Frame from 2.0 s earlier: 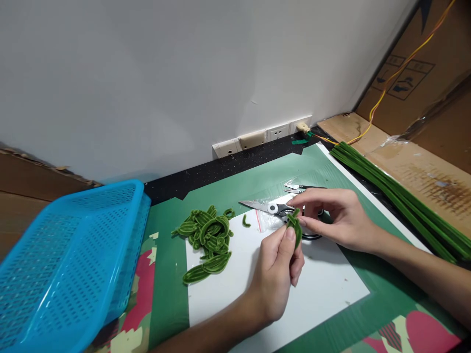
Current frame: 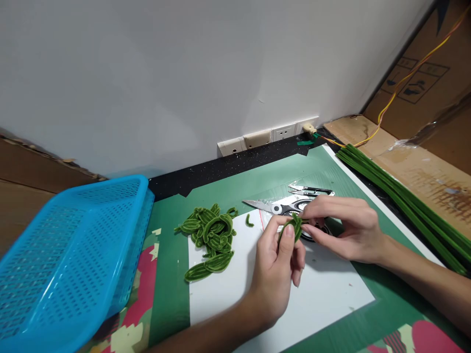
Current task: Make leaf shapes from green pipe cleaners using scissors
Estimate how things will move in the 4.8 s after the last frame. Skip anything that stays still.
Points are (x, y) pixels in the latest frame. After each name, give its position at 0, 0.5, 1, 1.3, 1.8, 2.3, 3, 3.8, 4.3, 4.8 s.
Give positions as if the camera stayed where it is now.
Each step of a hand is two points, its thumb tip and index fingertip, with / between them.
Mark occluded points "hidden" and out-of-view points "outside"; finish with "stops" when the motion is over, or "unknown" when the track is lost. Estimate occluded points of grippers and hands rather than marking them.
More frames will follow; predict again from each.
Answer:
green pipe cleaner leaf: (293, 228) (292, 229) (289, 231) (285, 231) (284, 232) (282, 234) (290, 233) (289, 234) (288, 233) (286, 239)
left hand: (295, 222)/(297, 236) (299, 224)/(299, 235) (300, 225)/(295, 237) (296, 225)/(292, 238) (296, 224)/(290, 238) (298, 226)/(290, 236) (300, 228)/(294, 238) (308, 232)/(296, 238) (308, 231)/(295, 239) (302, 231)/(302, 242)
right hand: (307, 226)/(302, 227) (307, 225)/(305, 231) (305, 226)/(307, 232) (304, 229)/(304, 234) (309, 230)/(305, 234) (317, 233)/(300, 230) (306, 231)/(297, 228) (309, 232)/(307, 239) (308, 234)/(311, 242) (302, 228)/(312, 242)

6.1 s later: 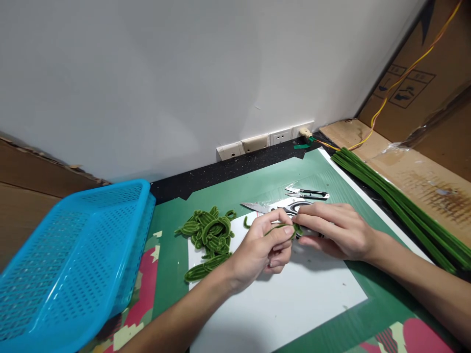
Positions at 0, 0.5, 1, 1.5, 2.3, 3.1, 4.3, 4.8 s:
green pipe cleaner leaf: (283, 227) (279, 233) (290, 249) (277, 238) hidden (291, 231) (296, 237) (286, 235)
left hand: (299, 229)/(286, 232) (304, 234)/(292, 236) (304, 237)/(299, 255) (301, 233)/(299, 254) (288, 235)/(288, 251) (306, 237)/(306, 254) (305, 232)/(298, 249) (289, 237)/(287, 249)
right hand: (301, 238)/(296, 225) (306, 230)/(302, 234) (313, 239)/(299, 239) (305, 230)/(303, 239) (288, 230)/(305, 238) (308, 229)/(304, 240) (309, 231)/(303, 241) (296, 228)/(302, 243)

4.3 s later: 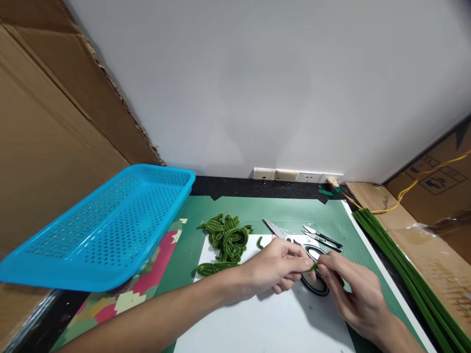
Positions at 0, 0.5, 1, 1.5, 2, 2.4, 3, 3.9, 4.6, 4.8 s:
green pipe cleaner leaf: (312, 268) (300, 264) (294, 261) (293, 258) (304, 264) (305, 267) (311, 265) (321, 270) (316, 263) (305, 260)
left hand: (325, 265)/(312, 280) (303, 266)/(299, 277) (305, 258)/(299, 270) (308, 261)/(297, 276) (310, 280)/(296, 298) (309, 276)/(285, 284) (310, 272)/(288, 285) (307, 270)/(287, 290) (311, 266)/(283, 289) (306, 261)/(283, 288)
right hand: (323, 268)/(316, 275) (312, 260)/(313, 278) (313, 256)/(313, 272) (312, 250)/(311, 264) (307, 262)/(317, 278) (316, 260)/(324, 280) (320, 254)/(332, 277) (309, 258)/(327, 285) (307, 256)/(323, 279) (314, 254)/(326, 276)

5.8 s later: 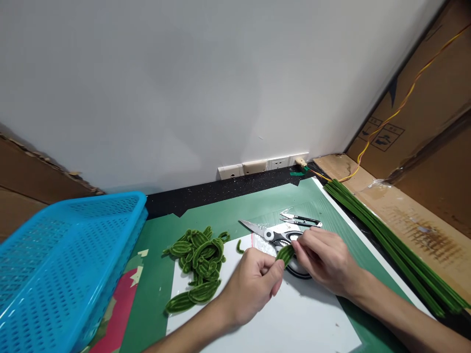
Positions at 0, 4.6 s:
right hand: (295, 243)/(304, 262) (279, 236)/(287, 239)

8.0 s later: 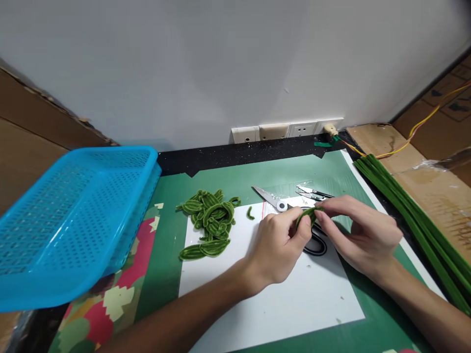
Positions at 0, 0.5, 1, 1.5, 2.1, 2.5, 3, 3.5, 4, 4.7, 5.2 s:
green pipe cleaner leaf: (308, 216) (308, 214) (307, 207) (310, 209) (314, 214) (315, 214) (313, 218) (317, 205) (308, 204) (318, 214) (331, 215)
left hand: (309, 219)/(295, 238) (308, 222)/(287, 240) (304, 210)/(299, 235) (309, 213)/(300, 235) (309, 217)/(301, 238) (309, 220)/(299, 243) (316, 218)/(295, 244) (310, 209)/(302, 228) (304, 203)/(302, 218) (311, 216)/(305, 237) (312, 227)/(313, 222)
right hand: (320, 213)/(317, 213) (319, 210)/(321, 219) (319, 208)/(317, 200) (319, 210)/(317, 216) (317, 214)/(314, 212) (316, 217)/(318, 221) (318, 215)/(311, 221) (319, 206)/(314, 201) (326, 212)/(311, 199) (323, 207)/(312, 196) (321, 210)/(315, 195)

